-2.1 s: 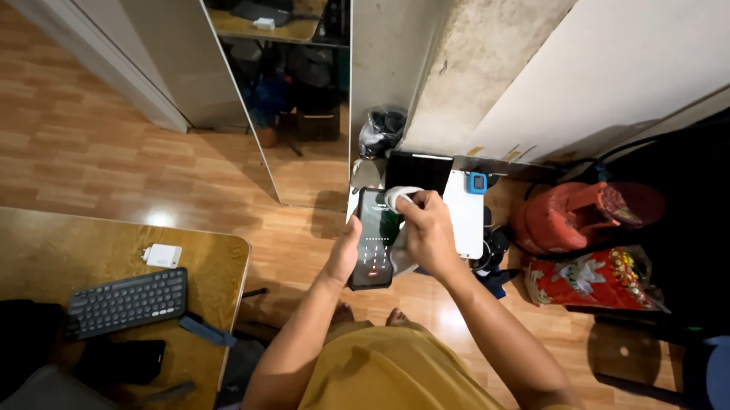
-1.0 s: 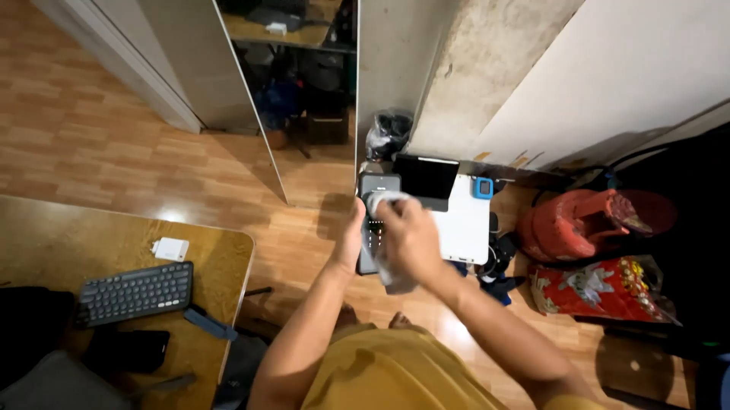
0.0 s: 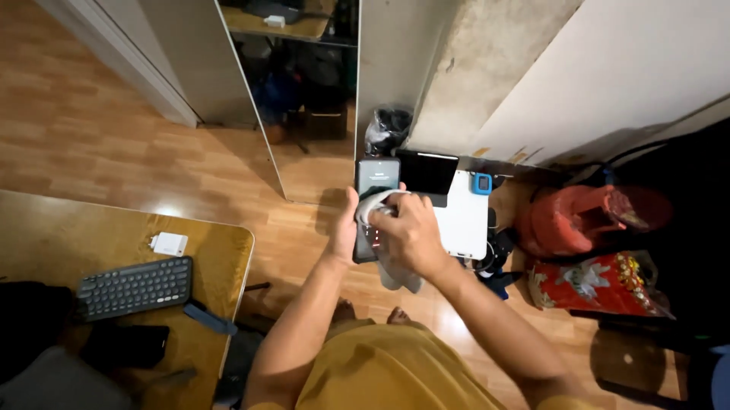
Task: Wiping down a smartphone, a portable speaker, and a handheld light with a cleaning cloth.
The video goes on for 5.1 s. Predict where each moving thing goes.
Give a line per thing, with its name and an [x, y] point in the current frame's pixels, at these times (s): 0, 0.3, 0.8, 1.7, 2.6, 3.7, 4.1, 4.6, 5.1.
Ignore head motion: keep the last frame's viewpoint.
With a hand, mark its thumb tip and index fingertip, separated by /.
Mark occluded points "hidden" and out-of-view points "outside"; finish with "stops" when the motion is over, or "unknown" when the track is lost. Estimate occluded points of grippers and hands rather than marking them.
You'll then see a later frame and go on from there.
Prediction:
black smartphone: [376, 211] [376, 209] [373, 199] [386, 218] [417, 231] [448, 211] [460, 185] [410, 207] [337, 206]
light grey cleaning cloth: [387, 233] [388, 241] [398, 251] [408, 230] [436, 236] [477, 217] [462, 266] [426, 212] [350, 198]
left hand: [345, 186]/[396, 186] [345, 186]/[392, 181] [341, 192]/[392, 173] [369, 205]/[393, 194] [411, 208]/[430, 200] [441, 190]/[462, 188] [440, 158]/[477, 160] [388, 183]/[421, 183] [318, 188]/[343, 178]
right hand: [383, 233]/[370, 217] [383, 246]/[375, 228] [393, 223]/[395, 210] [400, 207]/[392, 183] [441, 213]/[433, 195] [486, 194]/[478, 171] [476, 249]/[464, 229] [426, 206]/[414, 189] [354, 183]/[339, 167]

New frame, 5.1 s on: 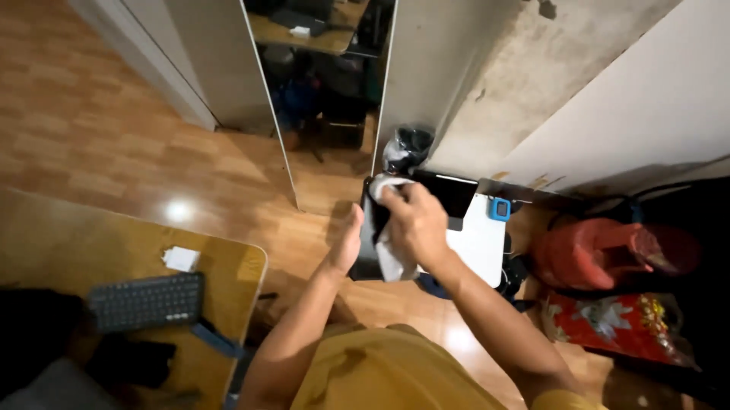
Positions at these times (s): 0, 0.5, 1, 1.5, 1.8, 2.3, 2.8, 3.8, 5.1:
black smartphone: [372, 230] [348, 222] [340, 218] [348, 223] [345, 223] [341, 214] [341, 219] [348, 207] [350, 220]
light grey cleaning cloth: [390, 228] [369, 221] [353, 211] [369, 213] [365, 221] [333, 222] [352, 206] [364, 218] [367, 186]
left hand: [355, 212]/[379, 202] [332, 198]/[358, 198] [322, 197]/[355, 195] [330, 202]/[355, 204] [326, 200]/[351, 199] [312, 194]/[357, 195] [319, 197]/[354, 196] [314, 189]/[369, 182] [329, 202]/[364, 196]
right hand: [395, 212]/[382, 196] [382, 205]/[371, 189] [358, 199]/[346, 183] [375, 201]/[363, 183] [365, 202]/[354, 182] [340, 239]/[324, 225] [353, 208]/[342, 192] [382, 223]/[380, 213] [369, 194]/[362, 182]

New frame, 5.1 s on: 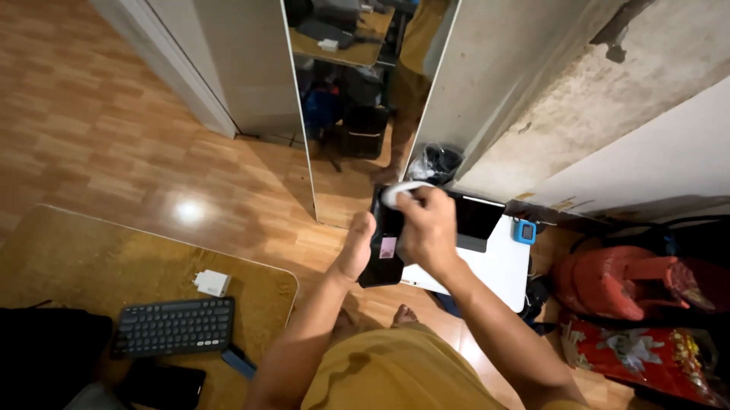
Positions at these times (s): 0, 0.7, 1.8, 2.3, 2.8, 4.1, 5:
black smartphone: [384, 235] [381, 232] [380, 215] [374, 214] [367, 204] [376, 203] [360, 213]
light grey cleaning cloth: [403, 199] [409, 218] [434, 209] [393, 226] [394, 240] [406, 243] [389, 218]
left hand: [363, 217]/[398, 208] [360, 214]/[393, 201] [349, 194]/[398, 185] [351, 190]/[396, 194] [339, 182]/[388, 172] [345, 183]/[391, 177] [341, 202]/[375, 190]
right hand: [406, 207]/[398, 195] [421, 209]/[407, 190] [457, 180]/[449, 159] [385, 213]/[375, 191] [398, 253]/[386, 247] [401, 263]/[383, 261] [387, 230]/[383, 205]

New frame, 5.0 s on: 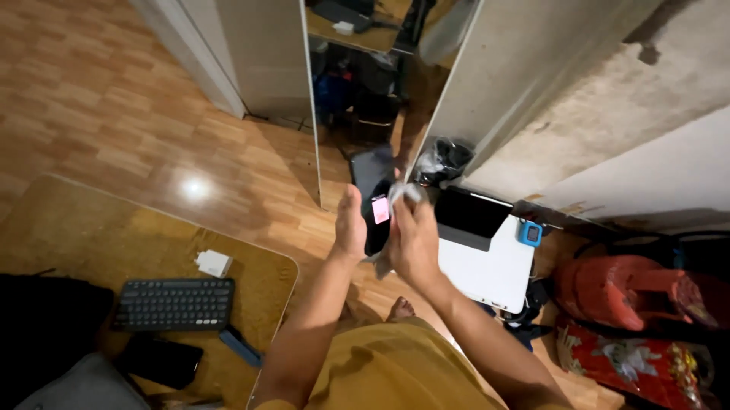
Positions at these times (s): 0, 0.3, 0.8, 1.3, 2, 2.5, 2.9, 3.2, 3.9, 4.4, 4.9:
black smartphone: [375, 199] [368, 198] [368, 194] [351, 208] [245, 283] [197, 341] [194, 372] [192, 373] [198, 324] stops
light grey cleaning cloth: [399, 205] [388, 251] [388, 250] [382, 228] [341, 312] [296, 337] [277, 365] [275, 368] [278, 267] [519, 221] [573, 242]
left hand: [351, 185]/[385, 175] [340, 189]/[379, 170] [338, 185]/[375, 163] [319, 199]/[371, 186] [243, 273]/[235, 266] [203, 335]/[196, 330] [221, 372]/[197, 386] [224, 372]/[197, 389] [276, 259]/[243, 243] [530, 197]/[519, 187] [533, 227]/[521, 218]
right hand: [396, 217]/[394, 191] [396, 213]/[390, 191] [401, 231]/[396, 217] [366, 249]/[346, 228] [291, 278]/[291, 285] [239, 329]/[246, 325] [219, 373]/[230, 366] [211, 379]/[225, 364] [266, 231]/[264, 235] [511, 222]/[535, 201] [585, 242]/[611, 231]

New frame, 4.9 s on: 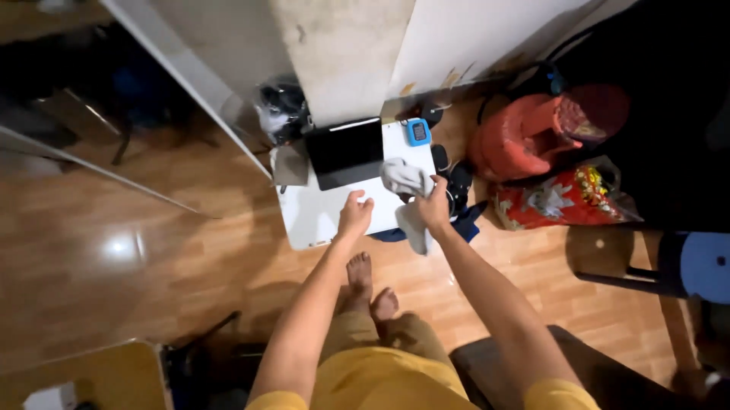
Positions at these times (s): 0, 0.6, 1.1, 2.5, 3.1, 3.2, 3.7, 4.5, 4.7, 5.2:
light grey cleaning cloth: [409, 196] [452, 158] [460, 131] [353, 232] [317, 244] [304, 227] [323, 223] [346, 231] [368, 227] [344, 230]
blue portable speaker: [417, 131] [417, 131] [389, 131] [327, 186] [317, 217] [315, 224] [320, 222] [323, 225] [329, 227] [332, 216]
left hand: [373, 197]/[362, 190] [417, 159]/[411, 153] [425, 115]/[404, 88] [344, 204]/[299, 182] [277, 249]/[280, 218] [281, 249]/[300, 225] [287, 238]/[320, 233] [341, 277]/[340, 245] [341, 286]/[343, 238] [304, 230]/[341, 208]
right hand: [418, 192]/[435, 171] [462, 148]/[471, 148] [471, 130]/[482, 123] [352, 183]/[348, 164] [317, 275]/[301, 267] [333, 244]/[313, 242] [344, 247]/[324, 239] [347, 254]/[332, 255] [380, 227]/[363, 215] [360, 251]/[348, 250]

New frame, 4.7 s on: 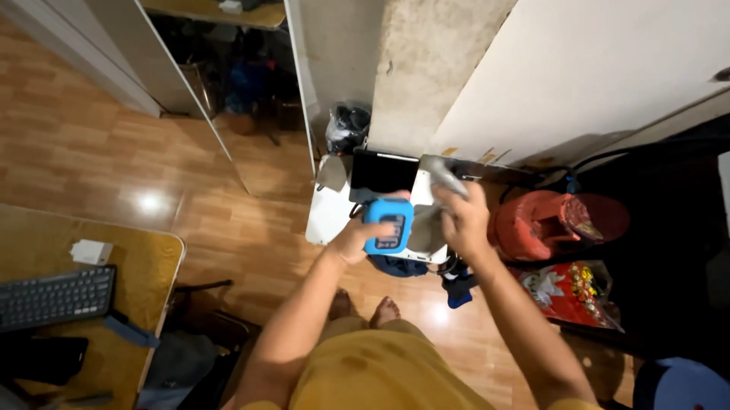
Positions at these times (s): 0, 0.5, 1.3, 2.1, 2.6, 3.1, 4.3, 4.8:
light grey cleaning cloth: [436, 203] [413, 198] [412, 245] [433, 219] [466, 218] [321, 271] [74, 284] [77, 291]
blue portable speaker: [388, 225] [396, 217] [393, 208] [404, 214] [401, 210] [293, 233] [52, 334] [41, 337]
left hand: [393, 241]/[410, 206] [380, 182]/[417, 181] [394, 195]/[400, 188] [398, 195]/[412, 196] [389, 192]/[393, 188] [262, 224]/[284, 212] [44, 339]/[37, 344] [35, 339]/[28, 353]
right hand: [447, 208]/[437, 189] [420, 225]/[411, 216] [417, 204]/[416, 193] [431, 232]/[437, 225] [462, 209]/[470, 193] [307, 221]/[302, 217] [38, 260]/[23, 269] [32, 309]/[30, 307]

